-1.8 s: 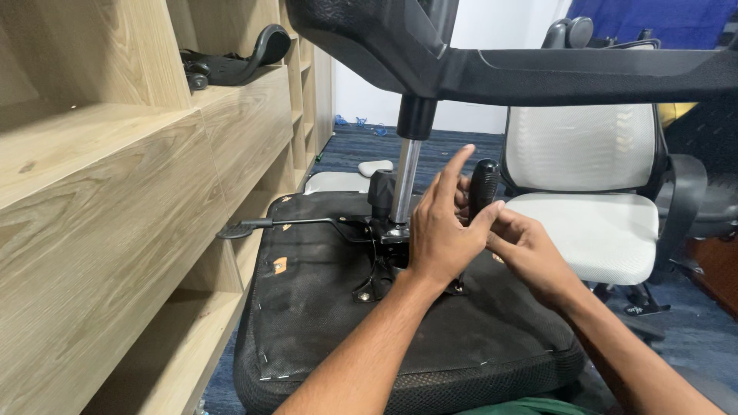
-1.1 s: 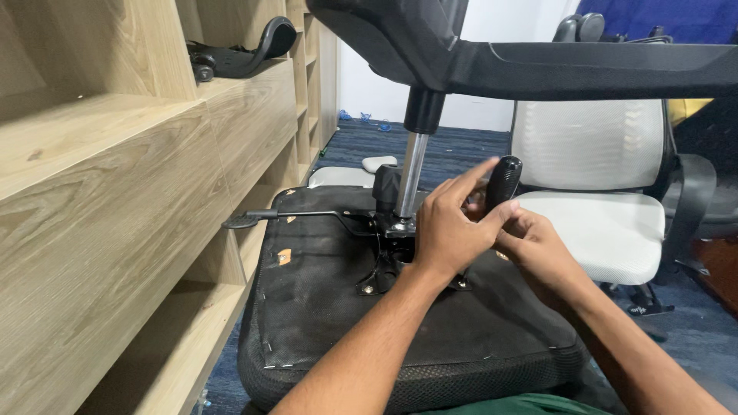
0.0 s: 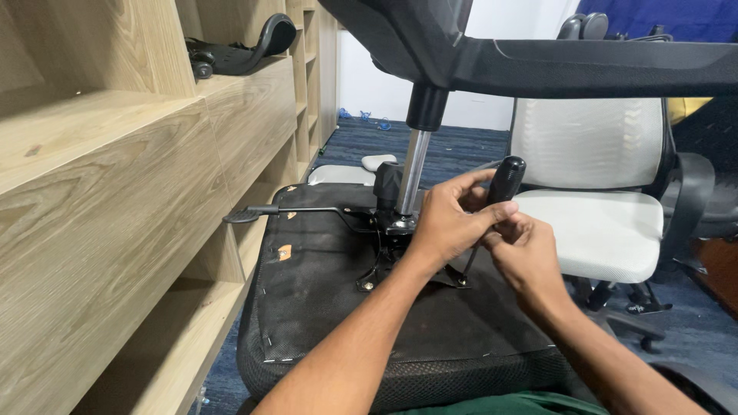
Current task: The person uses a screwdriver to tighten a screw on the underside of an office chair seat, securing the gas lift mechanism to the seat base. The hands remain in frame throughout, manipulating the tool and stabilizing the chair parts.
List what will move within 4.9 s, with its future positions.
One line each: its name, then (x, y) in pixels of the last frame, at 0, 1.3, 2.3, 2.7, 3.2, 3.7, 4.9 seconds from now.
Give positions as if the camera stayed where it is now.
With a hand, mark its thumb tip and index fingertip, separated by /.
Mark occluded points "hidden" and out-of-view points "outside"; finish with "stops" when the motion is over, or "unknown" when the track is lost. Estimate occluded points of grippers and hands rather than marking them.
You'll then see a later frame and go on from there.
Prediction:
black-handled screwdriver: (499, 196) (434, 196) (409, 201) (403, 200) (404, 192) (403, 194) (408, 191)
left hand: (513, 208)/(503, 177) (365, 253)/(382, 246) (381, 268)/(378, 261) (383, 272)/(376, 265) (390, 270)/(381, 263) (393, 268)/(385, 263) (394, 273)/(391, 263)
right hand: (485, 231)/(479, 230) (427, 208)/(425, 180) (400, 163)/(420, 135) (393, 152)/(414, 129) (411, 151)/(402, 140) (412, 149)/(405, 138) (420, 152)/(415, 138)

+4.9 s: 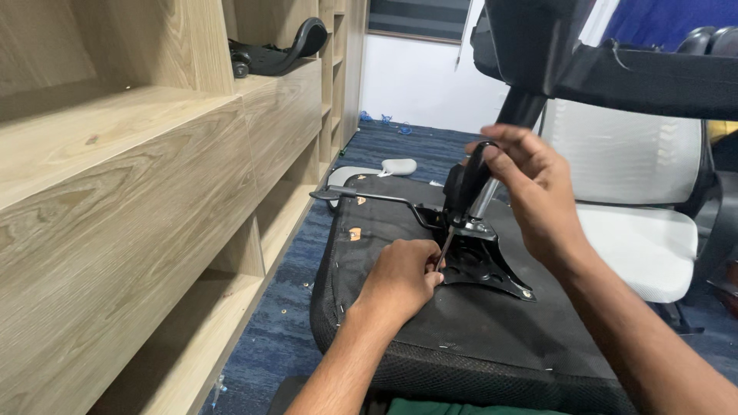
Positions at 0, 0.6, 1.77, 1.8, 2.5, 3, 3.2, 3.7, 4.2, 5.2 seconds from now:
black-handled screwdriver: (467, 194) (470, 197) (477, 196) stops
right hand: (489, 155)/(483, 140) (492, 158)/(486, 148) (500, 162)/(493, 147) (504, 161)/(496, 146) (501, 162)/(498, 152) (507, 160)/(507, 140) (506, 161)/(505, 155) (498, 159)/(502, 154) (502, 162)/(502, 155) (511, 163)/(506, 150)

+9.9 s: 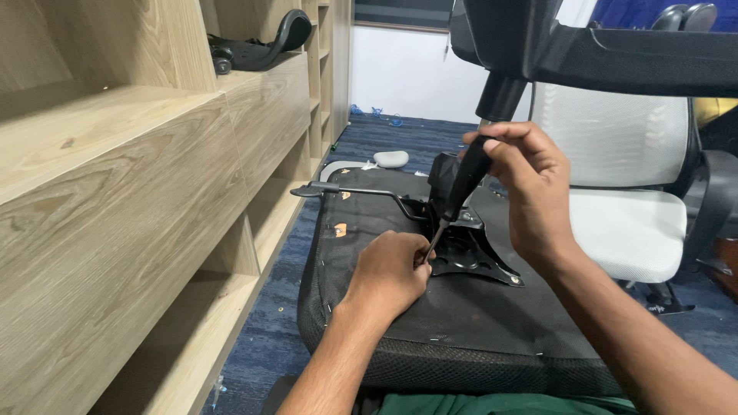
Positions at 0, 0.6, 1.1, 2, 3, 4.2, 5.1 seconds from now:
left hand: (427, 265)/(428, 261) (426, 271)/(429, 262) (429, 263)/(429, 260) (443, 237)/(423, 274) (427, 216)/(421, 276) (429, 216)/(409, 279) (433, 217)/(422, 274)
right hand: (491, 148)/(485, 140) (472, 136)/(473, 142) (470, 141)/(473, 140) (468, 143)/(474, 136) (479, 141)/(474, 127) (464, 141)/(471, 136) (465, 139)/(471, 133)

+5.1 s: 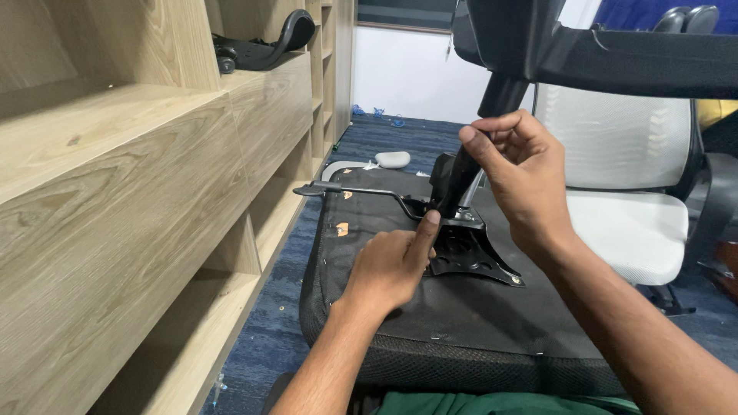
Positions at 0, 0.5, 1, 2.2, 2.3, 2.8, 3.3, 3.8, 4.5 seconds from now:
left hand: (436, 216)/(424, 273) (436, 217)/(427, 271) (440, 219)/(424, 276) (431, 266)/(432, 259) stops
right hand: (468, 138)/(474, 133) (469, 139)/(470, 135) (481, 135)/(478, 134) (479, 140)/(472, 137) (473, 139)/(478, 135) (468, 146)/(468, 137) (478, 142)/(469, 132) (486, 135)/(471, 130) (476, 143)/(485, 139)

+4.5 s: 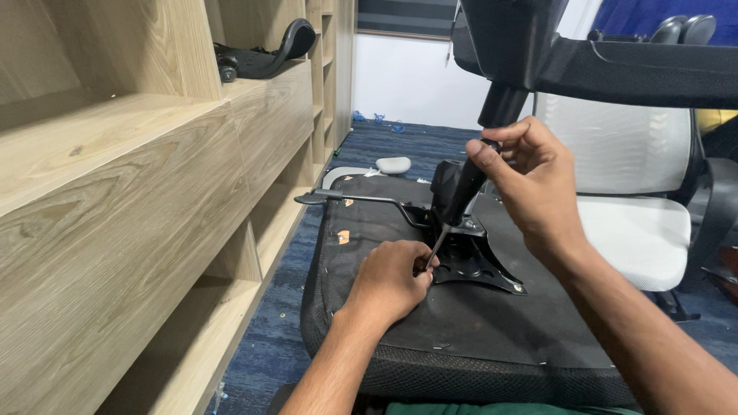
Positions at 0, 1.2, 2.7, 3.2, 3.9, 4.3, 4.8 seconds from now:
right hand: (476, 151)/(484, 147) (488, 141)/(473, 140) (480, 150)/(480, 147) (482, 151)/(483, 144) (491, 148)/(481, 142) (500, 148)/(487, 141) (497, 154)/(490, 147)

